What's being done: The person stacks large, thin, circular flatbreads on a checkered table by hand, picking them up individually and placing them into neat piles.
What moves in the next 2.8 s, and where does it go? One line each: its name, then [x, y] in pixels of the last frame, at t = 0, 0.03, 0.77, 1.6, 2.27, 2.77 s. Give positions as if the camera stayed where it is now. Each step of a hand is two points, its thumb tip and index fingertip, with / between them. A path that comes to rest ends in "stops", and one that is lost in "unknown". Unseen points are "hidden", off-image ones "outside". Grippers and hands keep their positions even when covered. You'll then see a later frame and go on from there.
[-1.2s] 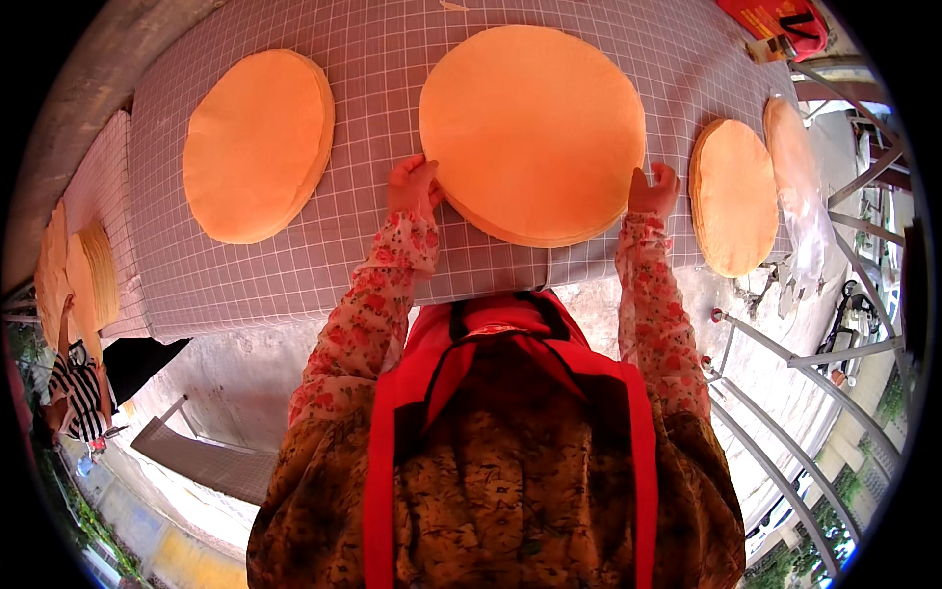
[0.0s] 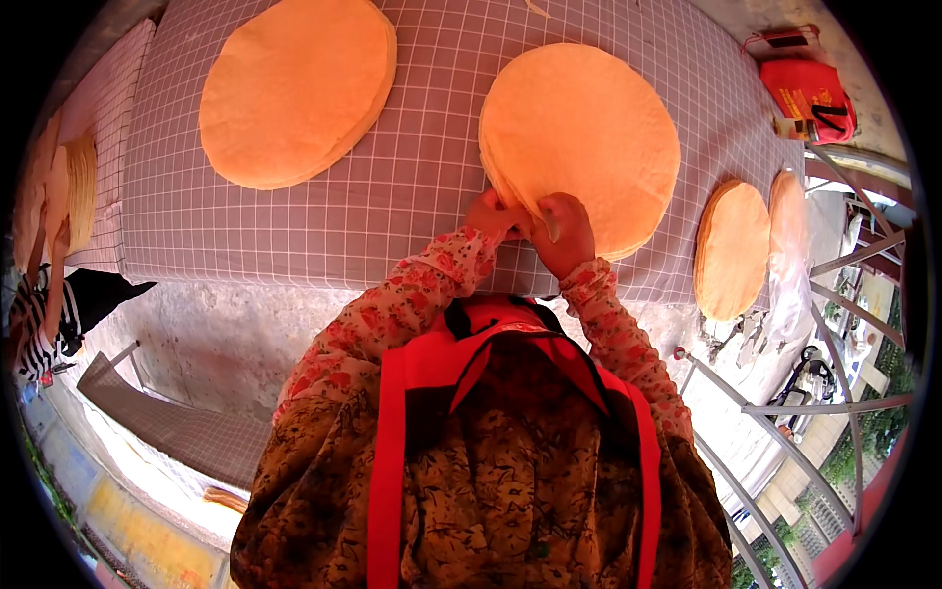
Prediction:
left hand: [526, 210]/[523, 201] [526, 210]/[522, 201] [508, 197]/[517, 196] [507, 183]/[513, 183] [468, 135]/[447, 116] [467, 140]/[448, 117]
right hand: [543, 221]/[545, 201] [542, 222]/[545, 199] [532, 231]/[531, 206] [597, 272]/[583, 260] [632, 214]/[649, 220] [627, 218]/[638, 214]

